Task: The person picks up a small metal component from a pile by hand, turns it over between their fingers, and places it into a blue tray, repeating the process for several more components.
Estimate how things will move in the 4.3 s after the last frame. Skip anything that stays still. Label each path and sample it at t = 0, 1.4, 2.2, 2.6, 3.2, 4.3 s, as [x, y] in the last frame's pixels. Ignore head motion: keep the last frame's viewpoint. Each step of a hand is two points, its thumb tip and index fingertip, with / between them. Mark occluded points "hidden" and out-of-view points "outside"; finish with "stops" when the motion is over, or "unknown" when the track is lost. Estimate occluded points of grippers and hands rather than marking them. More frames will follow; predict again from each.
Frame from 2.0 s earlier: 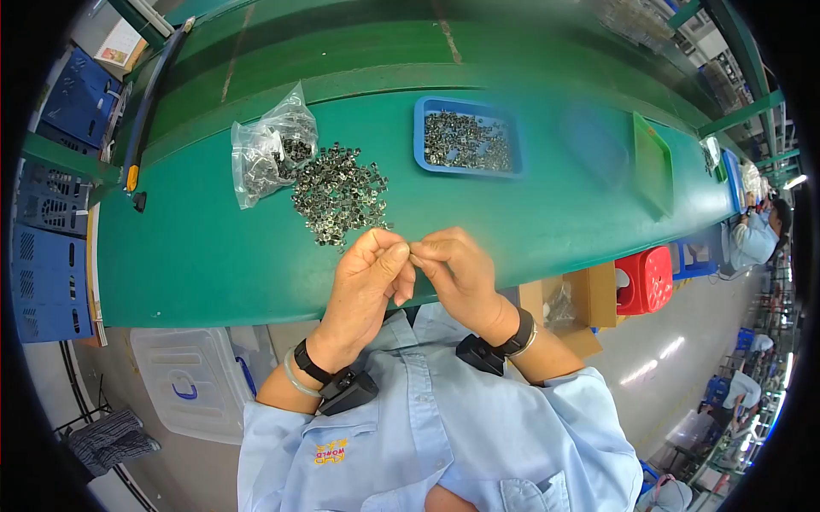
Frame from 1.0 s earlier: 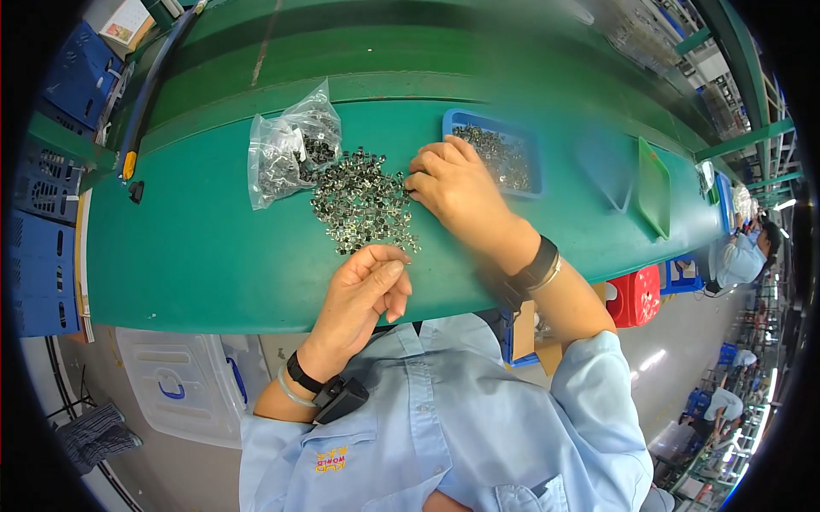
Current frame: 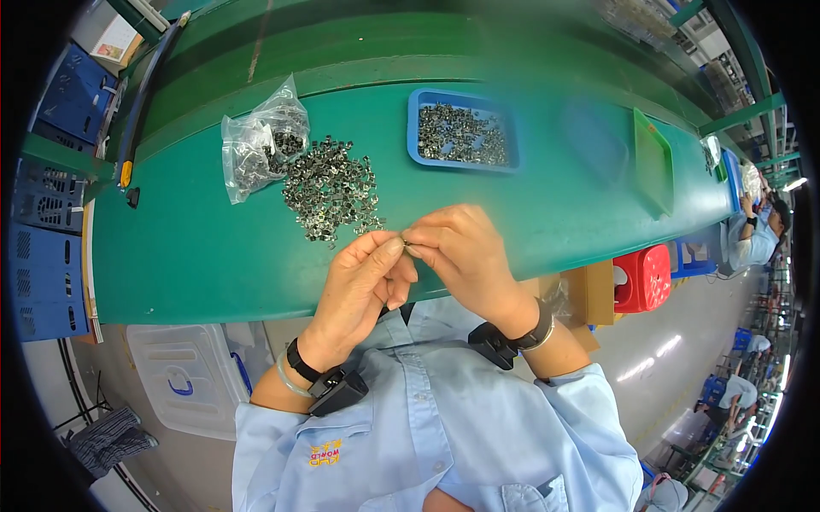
small metal component: [405, 241] [409, 248] [404, 248] [406, 248] [414, 235] [422, 236]
right hand: [417, 251]/[414, 239] [413, 257]/[419, 245] [411, 258]/[415, 249] [415, 255]/[418, 245] [420, 243]/[428, 235] [426, 246]/[431, 234]

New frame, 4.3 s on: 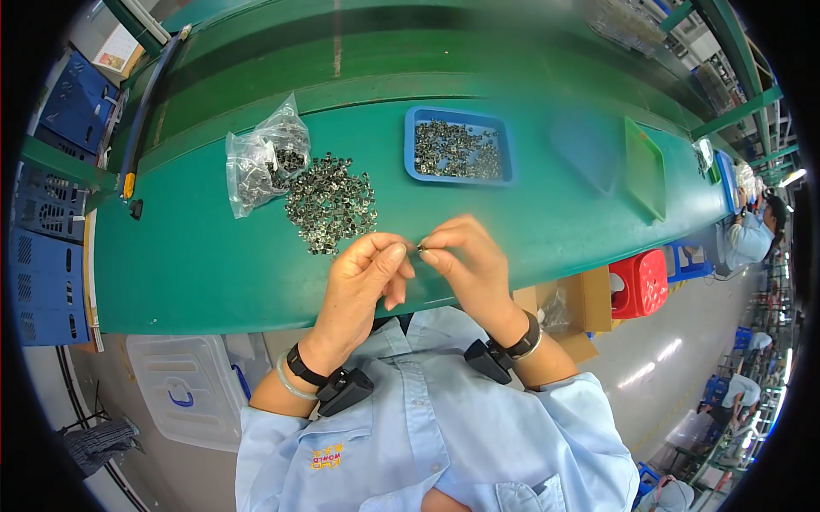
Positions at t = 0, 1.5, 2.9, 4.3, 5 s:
small metal component: hidden [382, 203] [406, 265] [419, 269] [408, 261]
left hand: [397, 248]/[407, 245] [351, 257]/[364, 246] [395, 259]/[401, 263] [401, 259]/[411, 268] [391, 253]/[404, 258]
right hand: [424, 258]/[429, 247] [393, 211]/[388, 202] [415, 273]/[419, 264] [423, 275]/[424, 266] [413, 268]/[417, 262]

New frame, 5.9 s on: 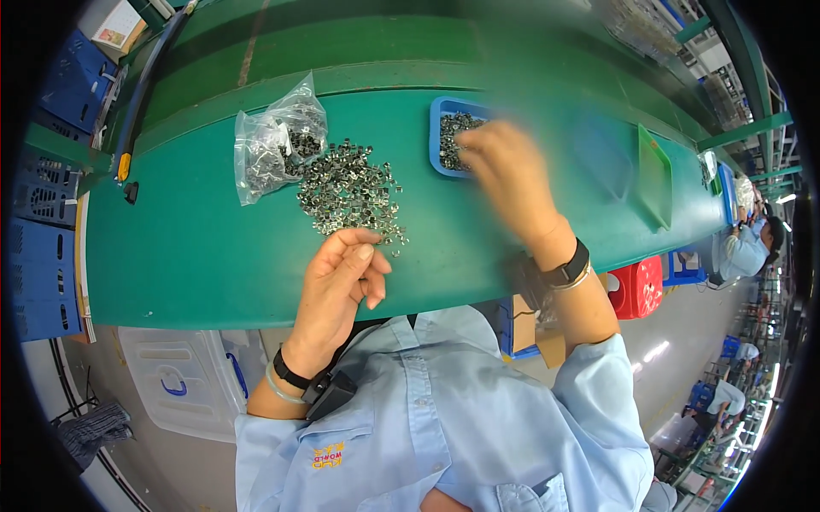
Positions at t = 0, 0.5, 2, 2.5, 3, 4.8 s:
small metal component: hidden [400, 208] [434, 260] [442, 257] [434, 264] [446, 261]
left hand: [363, 246]/[376, 239] [374, 245]/[387, 240] [423, 252]/[427, 259] [422, 250]/[432, 260] [420, 256]/[427, 261] [424, 249]/[436, 271]
right hand: [463, 160]/[460, 146] [414, 214]/[409, 201] [438, 267]/[445, 261] [443, 267]/[451, 256] [438, 272]/[444, 264] [445, 271]/[454, 258]

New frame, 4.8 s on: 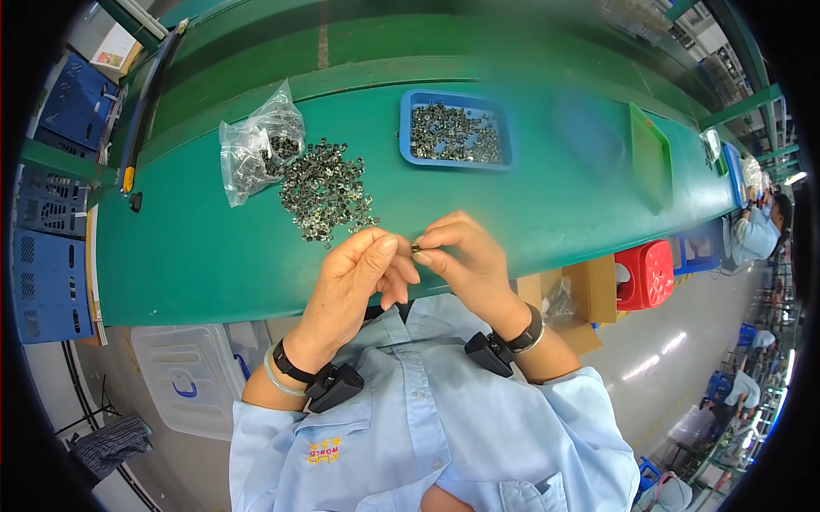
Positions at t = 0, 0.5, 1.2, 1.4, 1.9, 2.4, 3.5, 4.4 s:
small metal component: hidden hidden hidden hidden [378, 210] [388, 234] [403, 242] [408, 245]
left hand: [388, 236]/[405, 258] [387, 240]/[396, 249] [323, 238]/[338, 243] [324, 238]/[339, 242] [342, 235]/[357, 237] [371, 234]/[387, 237] [391, 235]/[400, 243] [387, 236]/[401, 248]
right hand: [418, 259]/[424, 245] [425, 235]/[429, 223] [399, 201]/[397, 192] [414, 200]/[413, 191] [390, 215]/[384, 202] [397, 245]/[396, 225] [412, 250]/[412, 239] [412, 254]/[418, 241]

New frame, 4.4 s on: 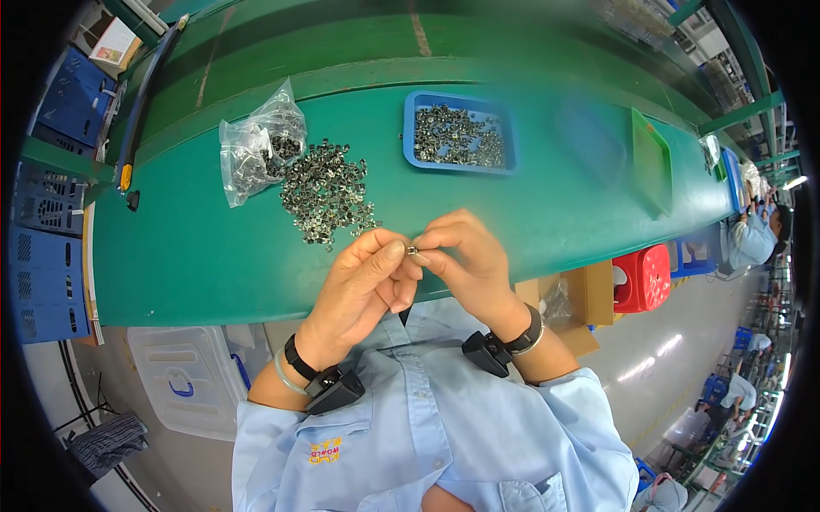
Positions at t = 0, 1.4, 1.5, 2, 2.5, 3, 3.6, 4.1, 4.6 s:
small metal component: hidden hidden hidden hidden [381, 221] [401, 232] [410, 240] [405, 250] [409, 255]
left hand: [391, 240]/[405, 253] [402, 244]/[405, 253] [401, 246]/[405, 253] [331, 211]/[349, 206] [327, 241]/[343, 235] [394, 238]/[400, 230] [397, 237]/[413, 242] [392, 244]/[403, 249] [398, 249]/[404, 255]
right hand: [415, 259]/[422, 246] [414, 255]/[421, 245] [412, 257]/[421, 248] [449, 157]/[456, 145] [397, 239]/[392, 228] [411, 237]/[411, 224] [418, 250]/[420, 234] [415, 259]/[417, 245] [417, 264]/[420, 255]

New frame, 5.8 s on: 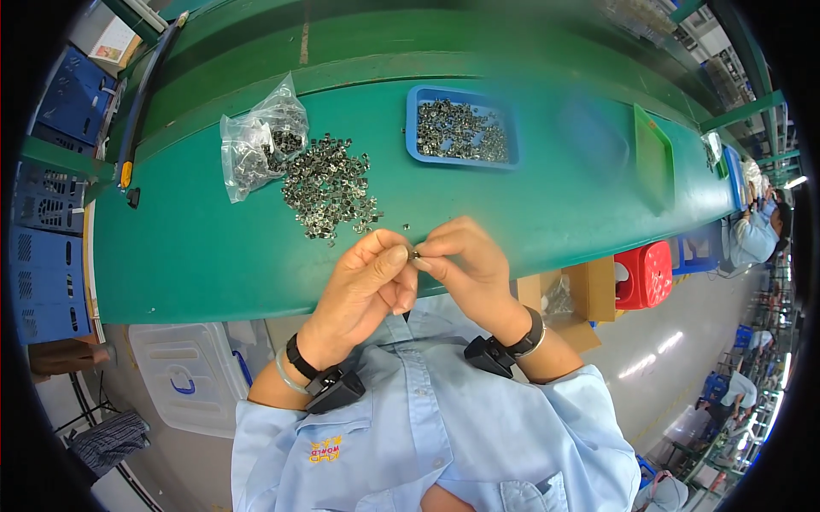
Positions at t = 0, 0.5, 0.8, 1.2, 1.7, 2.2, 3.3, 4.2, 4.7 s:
small metal component: [415, 253] [409, 253] [405, 251] [413, 252] [436, 154] hidden hidden hidden hidden
small metal component: [406, 227] [406, 227] [406, 227] [406, 227] [406, 227] [405, 222] [413, 248] [422, 245] [416, 259]
left hand: [395, 246]/[405, 255] [392, 246]/[403, 253] [388, 242]/[399, 248] [401, 246]/[406, 253] [360, 211]/[375, 209] [354, 238]/[368, 234] [399, 244]/[409, 247] [400, 240]/[406, 250] [397, 250]/[406, 255]
right hand: [419, 263]/[425, 254] [412, 264]/[418, 255] [409, 261]/[415, 252] [419, 262]/[424, 254] [442, 174]/[445, 159] [419, 232]/[414, 220] [423, 255]/[424, 244] [424, 255]/[429, 244] [421, 265]/[426, 254]

